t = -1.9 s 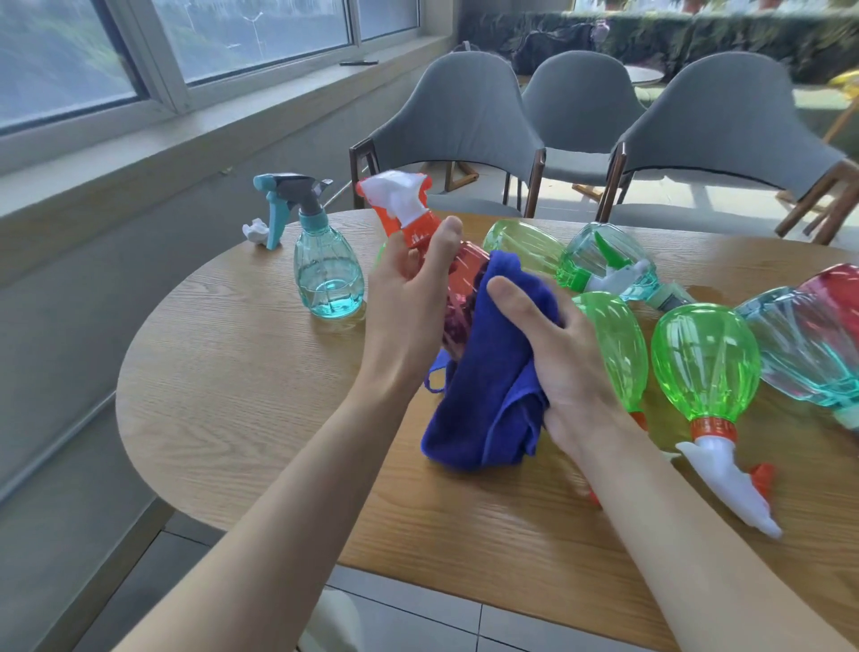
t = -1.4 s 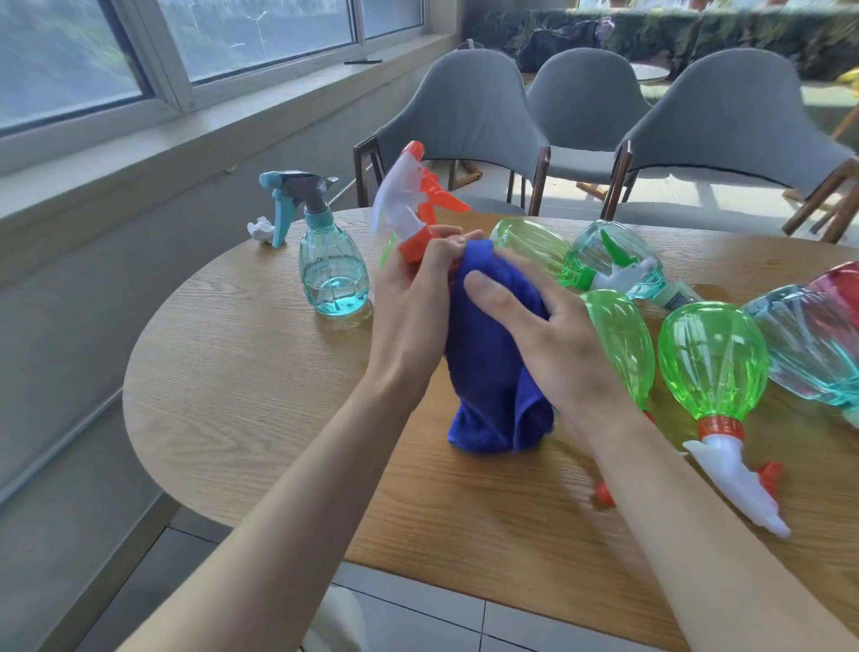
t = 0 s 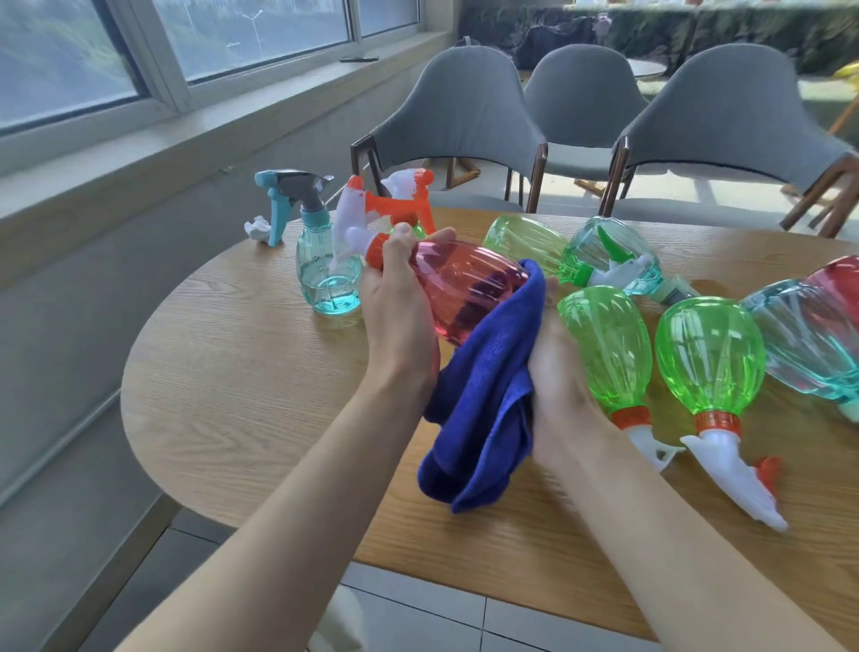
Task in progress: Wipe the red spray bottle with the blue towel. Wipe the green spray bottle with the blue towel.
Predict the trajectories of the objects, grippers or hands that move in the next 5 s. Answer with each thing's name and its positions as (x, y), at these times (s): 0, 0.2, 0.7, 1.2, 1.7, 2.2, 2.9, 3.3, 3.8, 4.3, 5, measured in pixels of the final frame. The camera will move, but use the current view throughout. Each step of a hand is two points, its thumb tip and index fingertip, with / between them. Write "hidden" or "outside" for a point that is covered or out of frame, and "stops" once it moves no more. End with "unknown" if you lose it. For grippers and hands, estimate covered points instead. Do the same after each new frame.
red spray bottle: (450, 280) (432, 273) (436, 273) (433, 276) (423, 275) (452, 307) (433, 303) (405, 320) (387, 298) (361, 277) (354, 286)
blue towel: (483, 397) (463, 401) (468, 406) (467, 407) (463, 402) (485, 378) (487, 395) (496, 397) (493, 400) (490, 397) (508, 394)
left hand: (409, 237)/(440, 238) (374, 234)/(408, 234) (381, 227)/(399, 235) (378, 225)/(393, 245) (365, 228)/(384, 243) (464, 240)/(471, 261) (439, 224)/(434, 242) (420, 245)/(405, 263) (432, 325)/(367, 266) (386, 304)/(327, 255) (457, 302)/(432, 280)
right hand: (544, 272)/(473, 304) (495, 287)/(457, 293) (494, 291)/(477, 277) (494, 279)/(461, 285) (485, 285)/(447, 295) (477, 269)/(457, 285) (474, 297)/(499, 332) (474, 307)/(500, 307) (463, 308)/(486, 315) (461, 311)/(484, 319) (503, 298)/(520, 306)

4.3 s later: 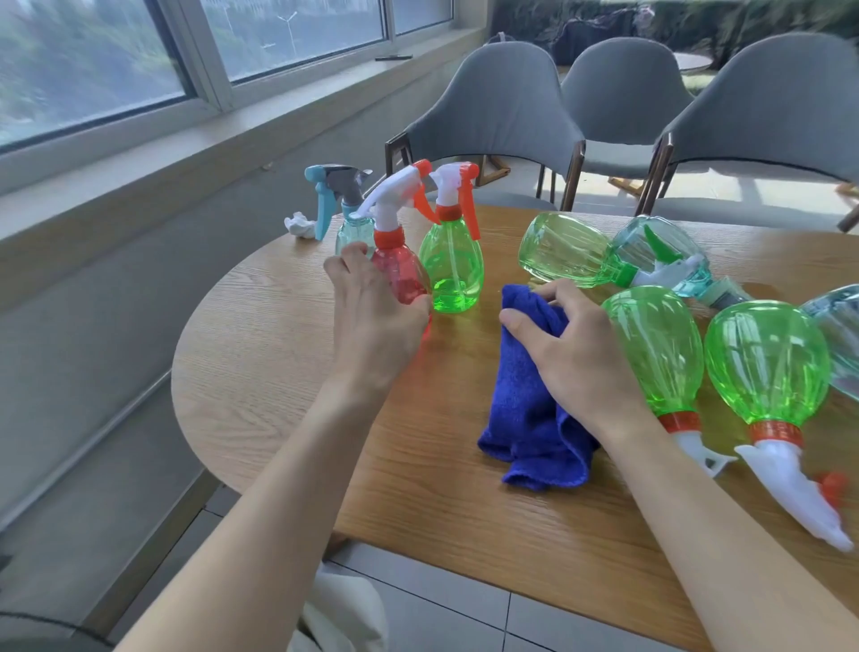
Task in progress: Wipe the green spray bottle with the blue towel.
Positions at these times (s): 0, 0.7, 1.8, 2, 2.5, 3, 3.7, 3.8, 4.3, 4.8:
blue towel: (530, 397) (547, 394) (598, 408) (586, 411) (584, 394) (567, 362) (585, 382) (588, 383) (609, 389) (616, 387)
green spray bottle: (662, 360) (662, 360) (630, 320) (614, 313) (610, 279) (599, 262) (652, 264) (649, 265) (659, 290) (673, 272)
left hand: (425, 300)/(368, 250) (497, 299)/(473, 277) (571, 360)/(574, 280) (566, 352)/(540, 276) (561, 276)/(553, 284) (566, 273)/(564, 298) (615, 284)/(565, 259) (617, 297)/(563, 257) (609, 336)/(573, 259) (634, 302)/(598, 268)
right hand: (503, 309)/(526, 317) (545, 296)/(563, 305) (607, 321)/(619, 321) (599, 325)/(613, 329) (622, 300)/(621, 301) (580, 295)/(578, 250) (631, 274)/(611, 263) (640, 266)/(608, 261) (652, 259)/(626, 268) (678, 239)/(618, 260)

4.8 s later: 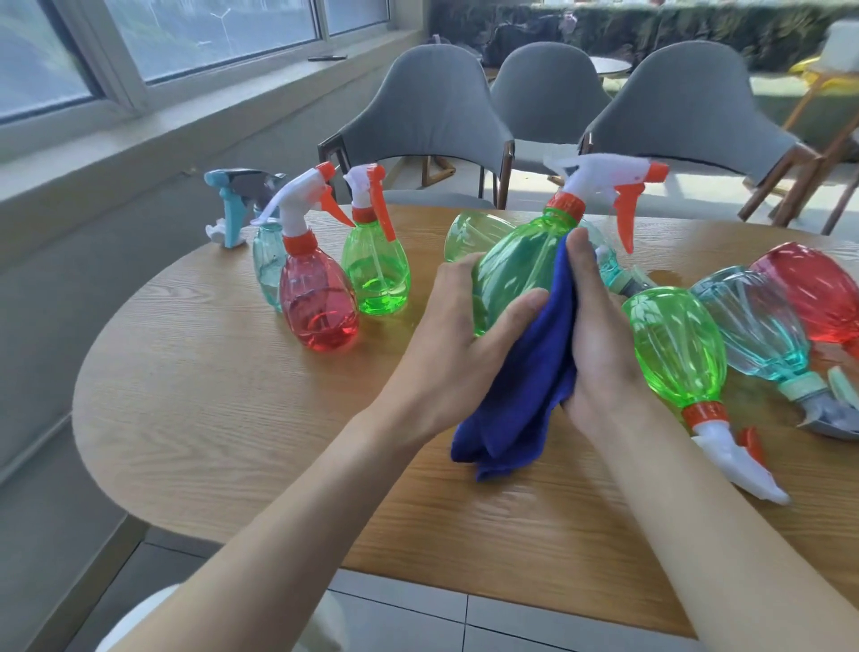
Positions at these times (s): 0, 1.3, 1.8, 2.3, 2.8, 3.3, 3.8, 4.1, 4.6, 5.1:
blue towel: (526, 376) (527, 386) (513, 382) (499, 379) (493, 382) (507, 380) (526, 376) (532, 376) (496, 381) (491, 378)
green spray bottle: (521, 266) (525, 270) (506, 267) (491, 259) (489, 257) (504, 268) (521, 276) (525, 277) (493, 261) (473, 269)
left hand: (531, 294)/(502, 264) (522, 293)/(509, 240) (504, 276)/(500, 236) (466, 255)/(474, 227) (455, 253)/(468, 222) (500, 280)/(496, 228) (512, 295)/(522, 245) (518, 297)/(525, 250) (468, 263)/(484, 233) (459, 251)/(464, 257)
right hand: (564, 234)/(524, 256) (557, 246)/(518, 269) (528, 253)/(515, 269) (477, 282)/(504, 266) (472, 291)/(484, 283) (515, 262)/(508, 270) (550, 253)/(525, 271) (557, 249)/(527, 265) (470, 297)/(508, 262) (459, 310)/(498, 267)

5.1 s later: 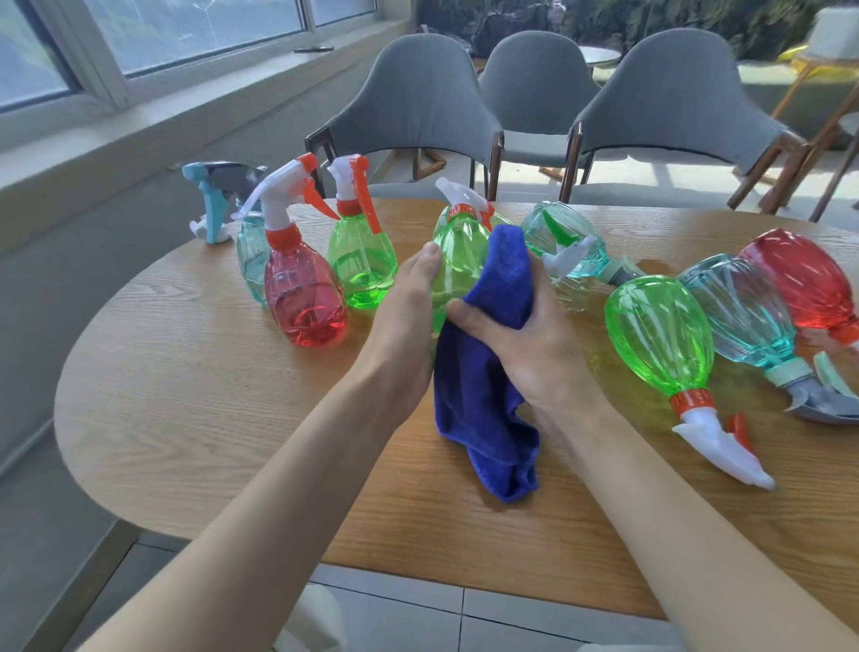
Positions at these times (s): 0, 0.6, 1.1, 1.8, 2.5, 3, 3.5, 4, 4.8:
blue towel: (479, 370) (474, 360) (473, 361) (497, 346) (487, 337) (508, 341) (508, 350) (506, 345) (474, 357)
green spray bottle: (459, 261) (454, 251) (453, 246) (487, 250) (482, 247) (478, 267) (513, 284) (517, 278) (489, 271)
left hand: (445, 242)/(451, 249) (455, 242)/(460, 264) (461, 240)/(441, 217) (472, 260)/(469, 219) (456, 256)/(468, 233) (485, 255)/(471, 235) (509, 319)/(515, 254) (498, 297)/(501, 240) (447, 259)/(469, 242)
right hand: (445, 302)/(485, 258) (475, 310)/(467, 298) (459, 291)/(476, 262) (493, 264)/(499, 260) (478, 279)/(482, 263) (518, 264)/(502, 277) (525, 255)/(507, 262) (525, 252)/(501, 264) (464, 283)/(483, 265)

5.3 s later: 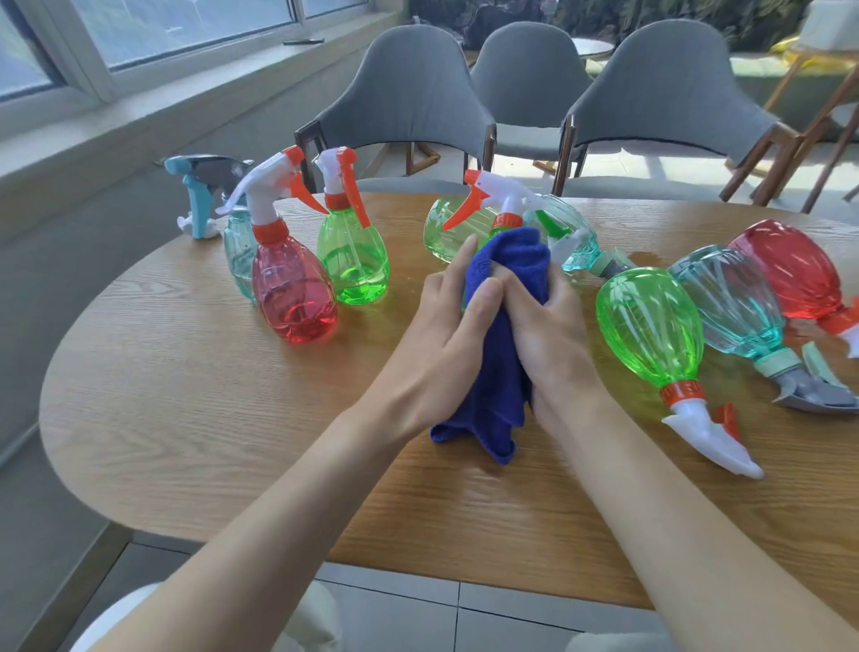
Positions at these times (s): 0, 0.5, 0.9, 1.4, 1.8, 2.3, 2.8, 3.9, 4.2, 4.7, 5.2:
blue towel: (498, 352) (475, 348) (494, 347) (511, 358) (495, 359) (512, 346) (495, 346) (518, 360) (525, 358) (464, 364) (466, 363)
green spray bottle: (489, 266) (480, 267) (486, 256) (479, 274) (481, 279) (491, 278) (477, 265) (507, 280) (514, 275) (452, 258) (449, 248)
left hand: (485, 277)/(477, 234) (439, 253)/(472, 264) (476, 272)/(471, 228) (502, 288)/(489, 257) (479, 272)/(491, 270) (480, 260)/(496, 276) (460, 256)/(478, 254) (477, 274)/(497, 254) (487, 276)/(503, 245) (409, 256)/(443, 265) (406, 247)/(438, 233)
right hand: (485, 265)/(491, 259) (469, 280)/(479, 265) (498, 258)/(493, 257) (514, 241)/(504, 254) (505, 253)/(497, 260) (541, 254)/(523, 263) (516, 243)/(492, 255) (523, 252)/(513, 266) (529, 244)/(521, 265) (437, 282)/(462, 249) (451, 273)/(458, 260)

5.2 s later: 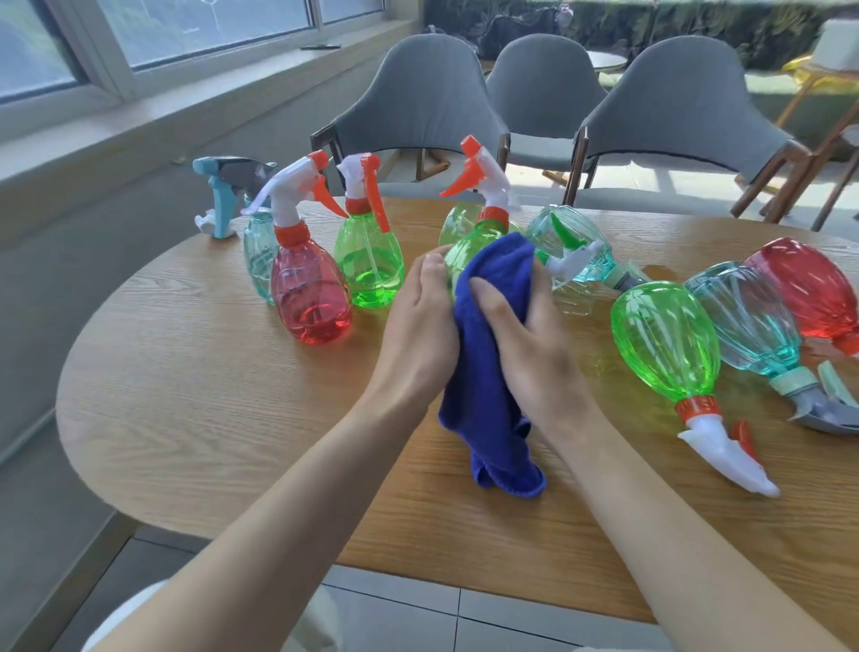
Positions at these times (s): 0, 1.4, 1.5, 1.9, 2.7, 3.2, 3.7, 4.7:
blue towel: (483, 370) (518, 376) (495, 376) (492, 375) (482, 365) (497, 360) (525, 371) (500, 383)
green spray bottle: (470, 255) (493, 289) (474, 278) (477, 273) (462, 263) (484, 265) (505, 286) (486, 290)
left hand: (427, 253)/(458, 241) (496, 276)/(501, 260) (470, 263)/(481, 253) (462, 260)/(476, 253) (441, 243)/(460, 259) (455, 246)/(481, 245) (506, 284)/(515, 254) (491, 292)/(503, 259)
right hand: (472, 280)/(479, 268) (519, 273)/(494, 283) (491, 284)/(481, 279) (486, 278)/(482, 274) (482, 286)/(475, 261) (501, 276)/(496, 261) (525, 263)/(521, 274) (503, 279)/(492, 286)

